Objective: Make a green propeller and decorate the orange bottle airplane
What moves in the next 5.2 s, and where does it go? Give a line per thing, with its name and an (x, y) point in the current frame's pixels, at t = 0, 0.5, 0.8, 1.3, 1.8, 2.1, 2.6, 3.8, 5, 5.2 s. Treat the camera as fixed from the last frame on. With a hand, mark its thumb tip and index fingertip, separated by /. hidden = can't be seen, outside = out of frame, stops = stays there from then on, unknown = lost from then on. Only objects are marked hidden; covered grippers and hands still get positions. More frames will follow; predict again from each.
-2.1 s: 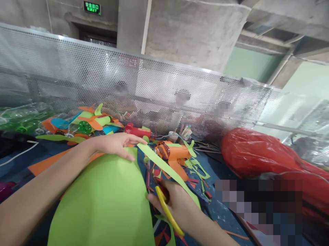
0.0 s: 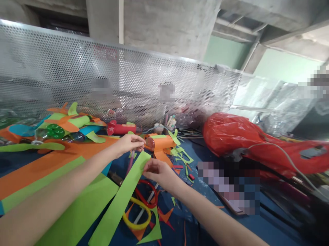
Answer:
green paper strip: (122, 198) (135, 204) (153, 199) (157, 201) (154, 204) (159, 193) (171, 129) (131, 130) (143, 136) (139, 136)
orange bottle airplane: (160, 142) (160, 142) (160, 142) (159, 142) (156, 139) (144, 125) (130, 169) (127, 187) (127, 190) (127, 190)
left hand: (144, 142)/(145, 139) (135, 137)/(134, 134) (125, 135)/(124, 131) (143, 146)/(144, 142) (143, 137)/(144, 133) (124, 114)/(125, 112) (135, 115)/(135, 114) (137, 135)/(147, 135) (135, 134)/(138, 133) unknown
right hand: (140, 174)/(146, 170) (144, 174)/(146, 170) (146, 175)/(144, 164) (145, 176)/(144, 164) (140, 174)/(140, 172) (138, 171)/(140, 164) (169, 108)/(165, 94) (135, 122)/(138, 134) (131, 143)/(129, 133) (130, 143)/(131, 132)

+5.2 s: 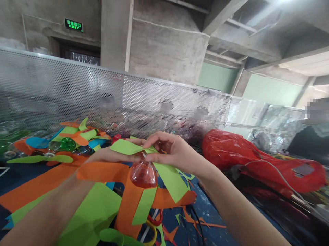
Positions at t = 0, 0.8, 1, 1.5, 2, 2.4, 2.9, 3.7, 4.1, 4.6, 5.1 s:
orange bottle airplane: (137, 202) (141, 201) (143, 200) (142, 199) (141, 199) (139, 199) (139, 200) (141, 199) (142, 198) stops
right hand: (145, 158)/(145, 150) (153, 155)/(154, 153) (156, 156)/(153, 151) (152, 158)/(156, 151) (154, 157)/(153, 157) (155, 157)/(154, 155) (157, 158)/(153, 158) (156, 155)/(156, 159) (156, 155)/(156, 151) (156, 155)/(154, 155) (153, 159)/(157, 152)

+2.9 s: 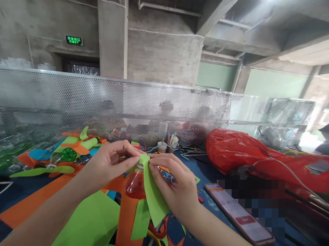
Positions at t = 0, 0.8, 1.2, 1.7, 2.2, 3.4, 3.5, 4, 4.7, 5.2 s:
green paper strip: (145, 161) (147, 160) (149, 160) (148, 159) (149, 159) (187, 145) (189, 144) (142, 203) (145, 230) (144, 245)
scissors with yellow and red handles: (157, 234) (157, 234) (157, 234) (157, 234) (157, 234) (157, 234) (157, 234) (157, 234) (157, 234) (147, 221)
orange bottle airplane: (134, 212) (136, 211) (137, 210) (138, 211) (138, 209) (138, 135) (137, 139) (142, 157) (140, 160) (140, 160)
left hand: (139, 157)/(138, 160) (145, 162)/(144, 161) (141, 161)/(146, 159) (142, 166)/(144, 166) (140, 161)/(135, 150) (150, 135)/(150, 126) (150, 142)/(152, 134) (133, 173)/(141, 170) (137, 223)/(142, 202) (137, 242)/(140, 229)
right hand: (153, 165)/(148, 166) (152, 162)/(152, 167) (152, 162)/(152, 157) (152, 162)/(150, 162) (149, 166)/(153, 158) unknown

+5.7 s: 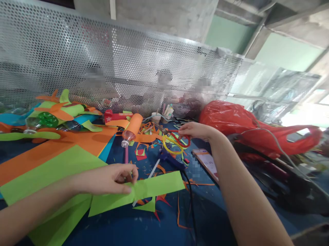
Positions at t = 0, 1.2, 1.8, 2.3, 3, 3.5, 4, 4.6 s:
green paper strip: (137, 191) (157, 210) (159, 204) (162, 206) (161, 206) (150, 191) (145, 193) (145, 198)
scissors with yellow and red handles: (171, 140) (150, 136) (143, 135) stops
white marker pen: hidden hidden hidden hidden (153, 121) (161, 145) (160, 166) (153, 176)
left hand: (131, 192)/(133, 186) (144, 221)/(154, 224) (155, 218)/(156, 219) (153, 220)/(157, 218) (155, 227)/(158, 218) (139, 208)/(146, 202) (145, 218)/(145, 202) (143, 191)/(148, 193)
right hand: (175, 133)/(177, 135) (160, 134)/(160, 132) (145, 133)/(145, 129) (146, 134)/(143, 134) (152, 124)/(150, 122) (158, 139)/(161, 141) (146, 169)/(152, 168) (137, 177)/(148, 178)

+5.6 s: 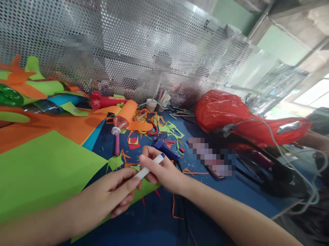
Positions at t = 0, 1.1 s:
white marker pen: (149, 168) (141, 174)
left hand: (149, 179)/(152, 186) (143, 176)/(141, 192)
right hand: (137, 159)/(146, 167) (132, 169)/(142, 166)

